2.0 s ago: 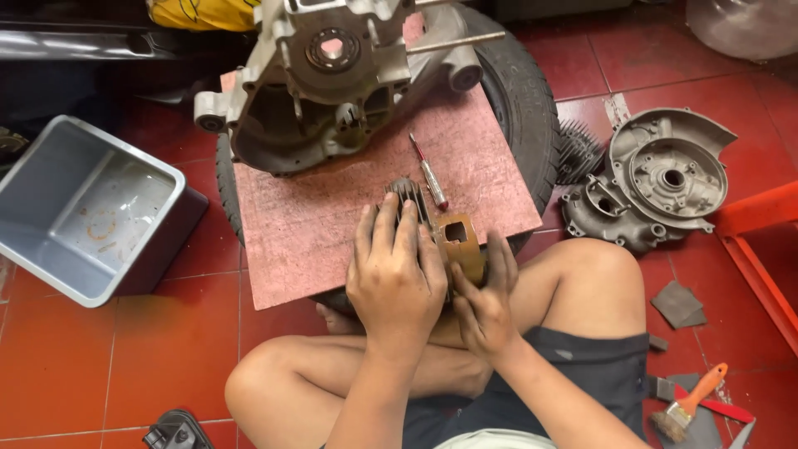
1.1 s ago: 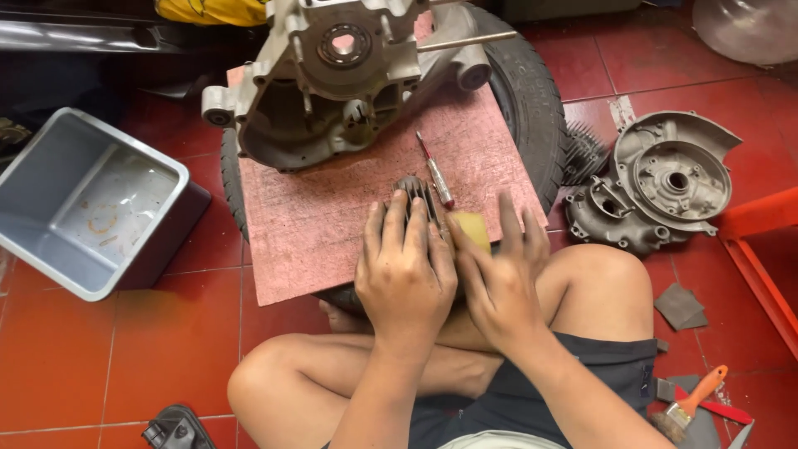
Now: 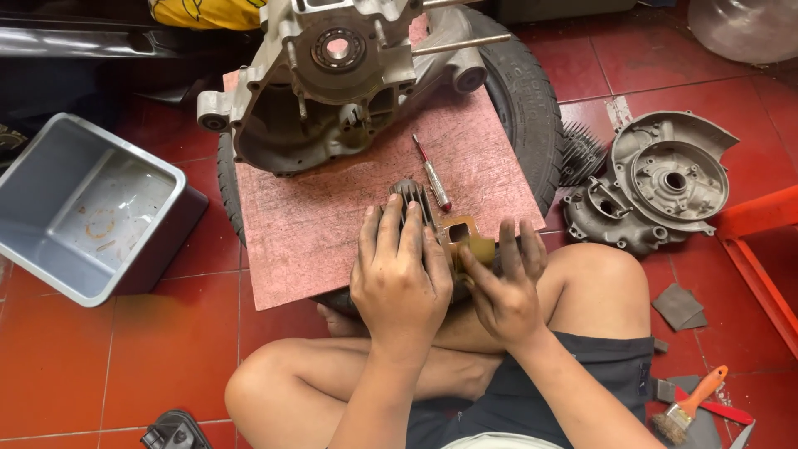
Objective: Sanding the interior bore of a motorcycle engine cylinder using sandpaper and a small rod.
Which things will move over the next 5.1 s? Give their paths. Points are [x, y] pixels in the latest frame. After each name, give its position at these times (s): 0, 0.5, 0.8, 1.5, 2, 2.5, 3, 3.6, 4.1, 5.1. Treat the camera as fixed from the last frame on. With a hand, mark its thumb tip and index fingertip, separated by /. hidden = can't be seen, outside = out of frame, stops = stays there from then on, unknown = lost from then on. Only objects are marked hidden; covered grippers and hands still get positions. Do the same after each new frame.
yellow-backed piece of sandpaper: [479, 253] [465, 226] [468, 231] [474, 250] [471, 238] [471, 226] [470, 241] [469, 228] [470, 228] [452, 260]
left hand: [424, 232]/[416, 205] [427, 228]/[416, 200] [428, 229]/[419, 202] [431, 233]/[419, 204] [426, 228]/[417, 201] [429, 228]/[421, 202] [433, 230]/[424, 203] [432, 229]/[424, 202] [428, 229]/[422, 203] [424, 236]/[388, 202]
right hand: [462, 278]/[456, 250] [454, 247]/[443, 220] [455, 260]/[446, 229] [466, 283]/[455, 246] [456, 261]/[448, 230] [454, 230]/[446, 216] [453, 281]/[456, 236] [458, 260]/[454, 228] [464, 253]/[454, 234] [467, 271]/[449, 258]

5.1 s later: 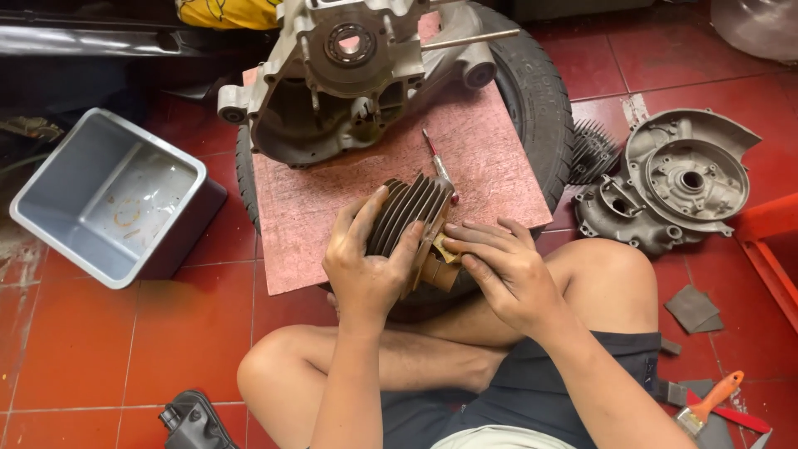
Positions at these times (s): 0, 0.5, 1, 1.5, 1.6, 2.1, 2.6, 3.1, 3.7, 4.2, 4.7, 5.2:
finned engine cylinder with rusty sleeve: [414, 227] [406, 225] [405, 226] [405, 223] [404, 224] [402, 222] [401, 211] [381, 203] [365, 206] [378, 206] [381, 203] [393, 208]
yellow-backed piece of sandpaper: [449, 247] [449, 259] [449, 243] [443, 280] [435, 294] [444, 289] [453, 235] [445, 198] [422, 185] [442, 185] [456, 224] [450, 262]
left hand: [422, 224]/[388, 190] [416, 220]/[382, 186] [417, 221]/[381, 187] [417, 220]/[380, 190] [417, 222]/[381, 190] [416, 219]/[380, 189] [400, 185]/[370, 161] [361, 155]/[345, 146] [332, 190]/[326, 168] [357, 207]/[340, 182] [364, 187]/[352, 162] [392, 215]/[380, 184]
right hand: [462, 257]/[445, 246] [437, 286]/[431, 280] [455, 271]/[443, 252] [447, 300]/[435, 287] [450, 304]/[430, 295] [455, 296]/[433, 294] [454, 252]/[440, 244] [451, 190]/[430, 190] [438, 182]/[417, 175] [470, 189]/[440, 183] [461, 238]/[462, 228] [457, 292]/[436, 259]

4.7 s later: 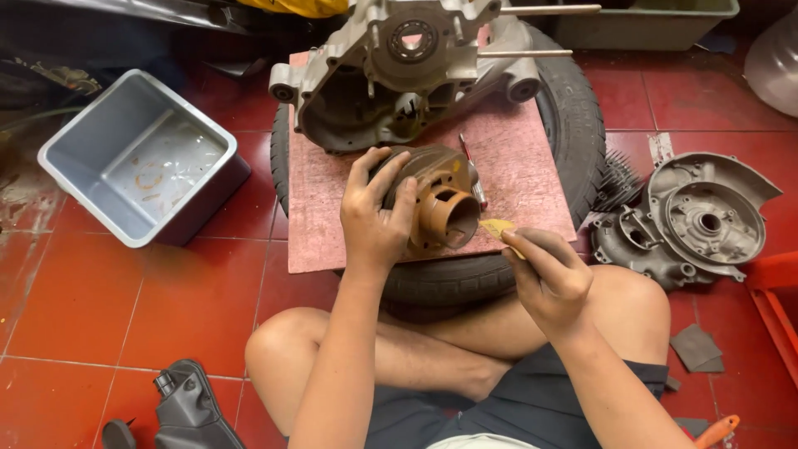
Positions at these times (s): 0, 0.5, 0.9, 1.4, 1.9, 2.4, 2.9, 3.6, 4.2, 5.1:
finned engine cylinder with rusty sleeve: [429, 200] [443, 205] [442, 204] [446, 194] stops
yellow-backed piece of sandpaper: [499, 231] [484, 268] [477, 258] [454, 245] [449, 250] [446, 255] [440, 250] hidden hidden hidden
left hand: [414, 181]/[408, 154] [440, 213]/[434, 180] [442, 198]/[434, 169] [447, 172]/[450, 145] [439, 178]/[441, 154] stops
right hand: [501, 246]/[504, 236] [486, 298]/[472, 263] [487, 272]/[465, 257] [480, 251]/[455, 233] [488, 265]/[465, 223] [483, 276]/[459, 228] [456, 280]/[453, 233] [477, 276]/[454, 243] [472, 259]/[450, 235] [461, 259]/[455, 234]

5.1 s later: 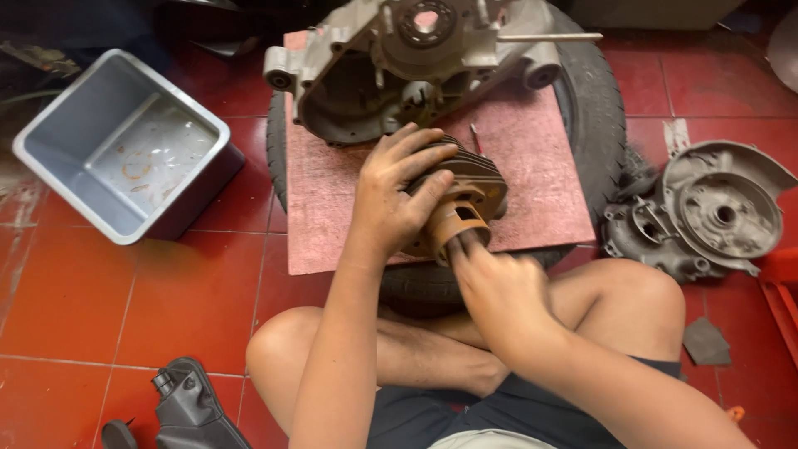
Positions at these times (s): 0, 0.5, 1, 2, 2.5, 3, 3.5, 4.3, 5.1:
finned engine cylinder with rusty sleeve: [454, 197] [452, 198] [455, 196] [464, 195] [464, 194] [470, 190] [471, 189] [460, 180] [441, 206]
yellow-backed piece of sandpaper: hidden hidden [448, 252] [469, 240] [463, 238] [467, 236] [468, 240] [462, 242] [443, 274]
left hand: [448, 178]/[452, 152] [450, 179]/[455, 155] [452, 176]/[457, 151] [477, 161]/[483, 139] [491, 166]/[501, 150] [502, 167]/[507, 146] [501, 166]/[507, 147] [430, 184]/[398, 145] [448, 200]/[415, 142]
right hand: [471, 265]/[465, 239] [481, 269]/[458, 243] [500, 279]/[470, 243] [515, 292]/[485, 231] [515, 297]/[481, 232] [499, 250]/[489, 219] [504, 258]/[489, 216] [473, 280]/[476, 220] [444, 331]/[453, 262]

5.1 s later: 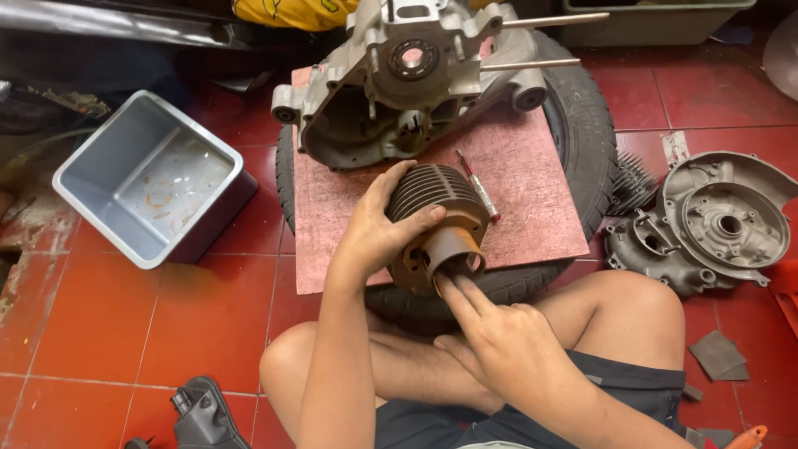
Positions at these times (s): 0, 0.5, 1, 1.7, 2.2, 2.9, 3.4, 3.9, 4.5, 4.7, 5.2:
yellow-backed piece of sandpaper: [440, 286] hidden hidden hidden hidden [463, 293] [455, 292] [446, 292] [443, 288] [458, 293] [454, 292]
right hand: [443, 339]/[449, 274] [453, 339]/[456, 272] [446, 357]/[455, 277] [450, 331]/[451, 277] [455, 323]/[451, 276] [488, 343]/[459, 272] [464, 307]/[456, 280] [472, 312]/[454, 270] [471, 306]/[455, 266] [476, 352]/[458, 270] [471, 318]/[452, 288]

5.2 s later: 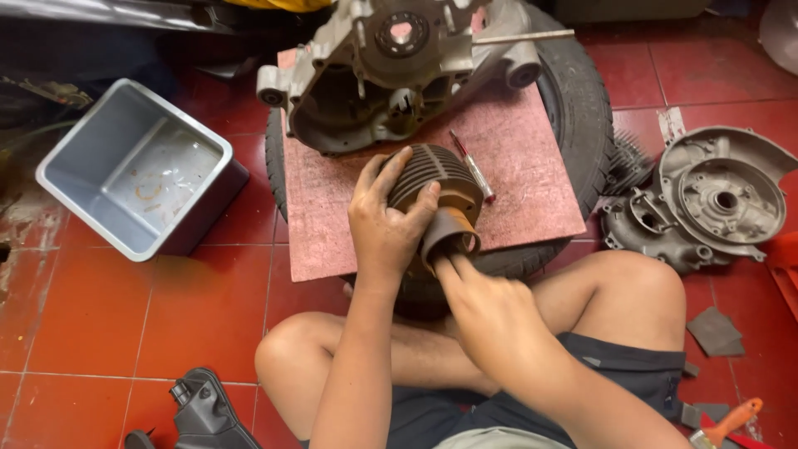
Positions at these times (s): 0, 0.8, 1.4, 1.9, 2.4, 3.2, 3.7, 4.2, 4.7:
yellow-backed piece of sandpaper: [450, 276] [443, 274] [456, 275] [448, 274] [440, 273] [449, 279] [436, 264] [438, 268] [440, 272]
right hand: [469, 303]/[448, 273] [471, 292]/[454, 258] [480, 323]/[452, 254] [461, 276]/[453, 271] [469, 294]/[452, 257] [480, 323]/[452, 255] [472, 301]/[453, 252] [464, 272]/[449, 270] [488, 314]/[457, 253]

